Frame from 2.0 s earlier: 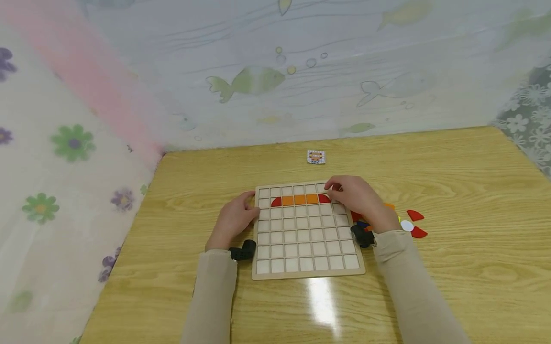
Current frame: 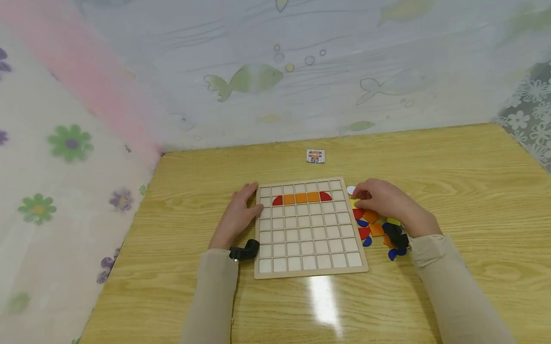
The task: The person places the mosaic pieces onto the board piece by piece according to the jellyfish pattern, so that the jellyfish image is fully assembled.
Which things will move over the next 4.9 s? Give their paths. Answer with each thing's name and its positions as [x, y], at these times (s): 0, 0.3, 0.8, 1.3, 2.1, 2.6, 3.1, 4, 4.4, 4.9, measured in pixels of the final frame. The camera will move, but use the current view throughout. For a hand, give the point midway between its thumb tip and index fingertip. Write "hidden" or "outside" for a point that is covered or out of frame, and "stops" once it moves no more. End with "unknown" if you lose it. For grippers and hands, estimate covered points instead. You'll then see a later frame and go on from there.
yellow square tile: [354, 204] [354, 204] [356, 204] [343, 199] [299, 207] [284, 208] [276, 212] stops
right hand: [351, 202] [351, 202] [351, 203] [336, 198] [293, 203] [280, 204] [275, 208] [294, 200] [315, 193] [338, 187]

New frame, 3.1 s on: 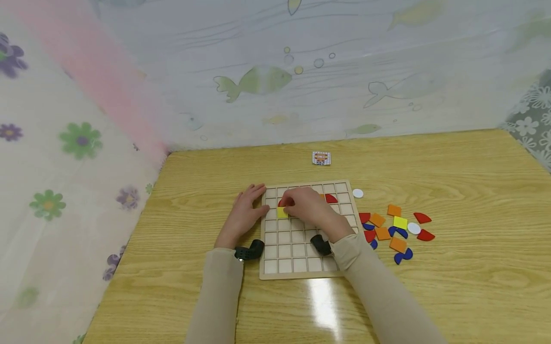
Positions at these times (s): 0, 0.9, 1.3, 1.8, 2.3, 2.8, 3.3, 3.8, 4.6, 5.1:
white round eye tile: [358, 193] [358, 193] [358, 193] [358, 192] [358, 192] [358, 190] [358, 190] [348, 187] [313, 200] [300, 208]
right hand: [281, 209] [300, 201] [321, 195] [345, 189] [353, 192] [353, 190] [355, 186] [344, 186] [310, 197] [298, 205]

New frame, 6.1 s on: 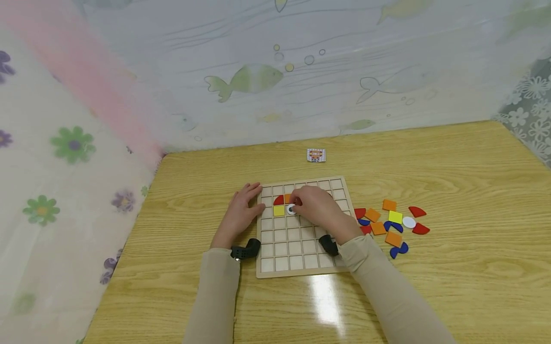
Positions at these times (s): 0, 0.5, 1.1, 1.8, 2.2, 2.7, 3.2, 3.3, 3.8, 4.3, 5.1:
white round eye tile: [409, 222] [409, 222] [409, 222] [409, 222] [409, 222] [409, 222] [409, 222] [408, 220] [402, 215] [395, 209] [353, 200]
right hand: [288, 207] [288, 207] [291, 203] [334, 197] [365, 199] [388, 201] [406, 220] [403, 222] [394, 218] [387, 212] [346, 201]

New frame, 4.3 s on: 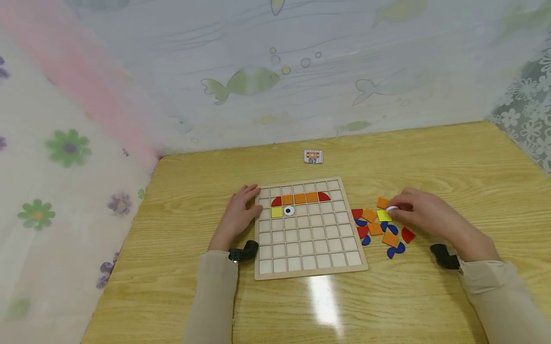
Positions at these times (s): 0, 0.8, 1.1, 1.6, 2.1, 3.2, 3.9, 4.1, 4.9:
white round eye tile: [392, 209] [350, 201] [340, 199] [324, 198] [315, 206] stops
right hand: [384, 212] [343, 202] [335, 199] [321, 196] [311, 203] [310, 205] [332, 203] [346, 203] [380, 215]

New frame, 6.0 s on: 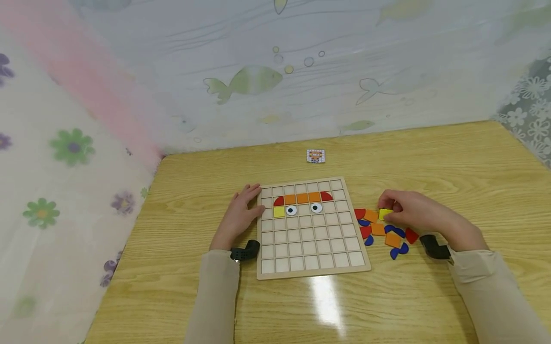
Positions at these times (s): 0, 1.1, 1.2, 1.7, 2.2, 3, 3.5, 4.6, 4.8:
yellow square tile: [385, 214] [356, 205] [352, 204] [341, 204] [334, 204] [329, 207] stops
right hand: [379, 214] [348, 201] [345, 201] [333, 199] [327, 199] [326, 203] [330, 198] [365, 189] [373, 190]

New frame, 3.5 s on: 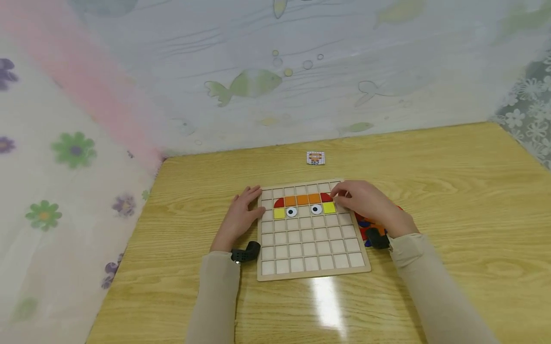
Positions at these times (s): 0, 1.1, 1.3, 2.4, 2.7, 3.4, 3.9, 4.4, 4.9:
red quarter-circle tile: [397, 211] [397, 211] [397, 211] [397, 211] [397, 211] [398, 209] [399, 201] [395, 197] [358, 199]
right hand: [330, 199] [365, 190] [372, 191] [380, 204] [380, 204] [386, 208] [391, 205] [388, 196] [351, 197]

